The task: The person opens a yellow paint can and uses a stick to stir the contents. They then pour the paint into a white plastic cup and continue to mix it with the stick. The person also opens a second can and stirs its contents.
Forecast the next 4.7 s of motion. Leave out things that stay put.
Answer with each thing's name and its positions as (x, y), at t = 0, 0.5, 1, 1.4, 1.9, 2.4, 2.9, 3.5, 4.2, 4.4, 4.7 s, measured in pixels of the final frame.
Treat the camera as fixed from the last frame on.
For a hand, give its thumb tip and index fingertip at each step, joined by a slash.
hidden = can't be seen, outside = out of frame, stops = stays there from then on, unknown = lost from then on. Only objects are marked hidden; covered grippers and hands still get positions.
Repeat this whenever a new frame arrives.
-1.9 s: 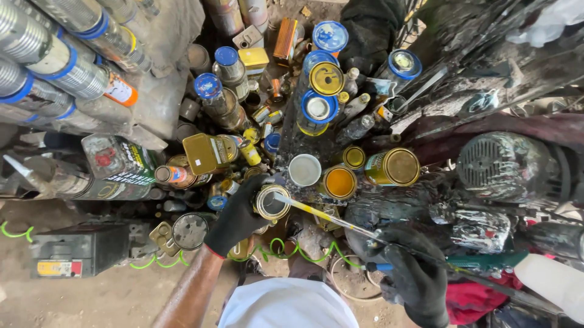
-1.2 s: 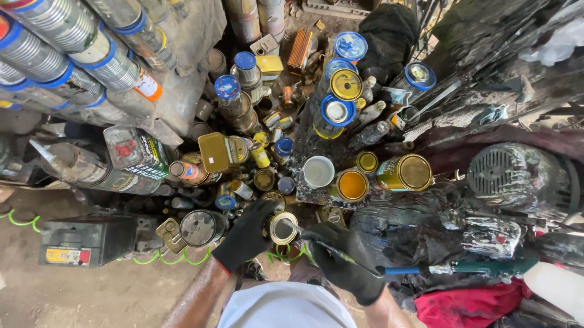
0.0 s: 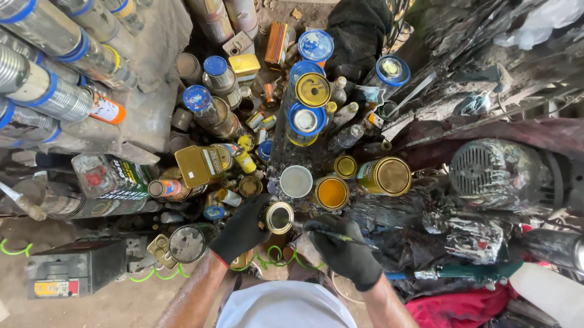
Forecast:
small yellow paint can: (278, 218) (277, 195) (282, 178) (284, 179) (293, 179) (292, 181) (267, 189) (229, 208) (243, 195) (249, 194) (251, 191)
long stirring stick: (336, 235) (343, 217) (359, 209) (363, 209) (342, 201) (335, 200) (320, 162) stops
small round metal can lid: (305, 120) (305, 120) (305, 120) (305, 120) (305, 120) (305, 120) (305, 120) (305, 120) (306, 113) (307, 112) (292, 136)
left hand: (270, 232)/(271, 198) (270, 211)/(268, 182) (277, 194)/(275, 171) (275, 197)/(276, 169) (283, 179)/(280, 170) (279, 178)/(279, 171) (270, 204)/(260, 159) (238, 230)/(220, 190) (253, 214)/(233, 176) (256, 215)/(238, 175) (258, 210)/(240, 172)
right hand: (311, 236)/(304, 227) (330, 221)/(325, 215) (352, 212)/(349, 202) (351, 211)/(349, 200) (324, 199)/(322, 191) (317, 196)/(316, 189) (344, 170)/(344, 165) (298, 133)/(299, 118) (311, 128)/(312, 120) (310, 122)/(312, 121) (308, 121)/(310, 123)

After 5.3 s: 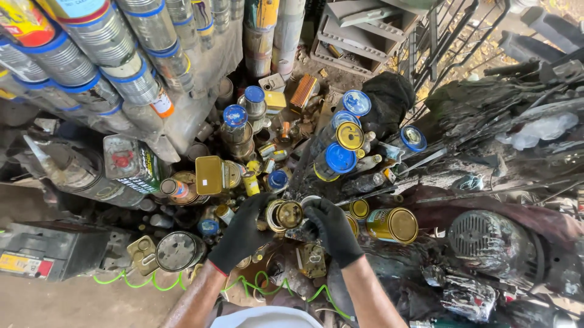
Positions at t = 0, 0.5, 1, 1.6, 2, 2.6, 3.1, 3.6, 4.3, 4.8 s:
small yellow paint can: (278, 216) (275, 234) (283, 230) (317, 213) (351, 192) (347, 184) (352, 189) (356, 193) stops
small round metal can lid: (289, 214) (279, 230) (285, 228) (319, 212) (353, 190) (354, 182) (357, 186) (361, 191) stops
left hand: (277, 232)/(272, 195) (276, 258)/(272, 216) (284, 254)/(281, 213) (317, 226)/(320, 196) (339, 204)/(347, 179) (304, 218)/(305, 193) (302, 218)/(301, 194) (291, 221)/(288, 203) (294, 292)/(296, 268) outside/(372, 318)
right hand: (307, 210)/(302, 207) (287, 226)/(286, 214) (299, 225)/(292, 215) (324, 212)/(331, 189) (339, 201)/(346, 182) (343, 189)/(360, 181) (339, 182)/(342, 183) (462, 296)/(493, 280) outside outside

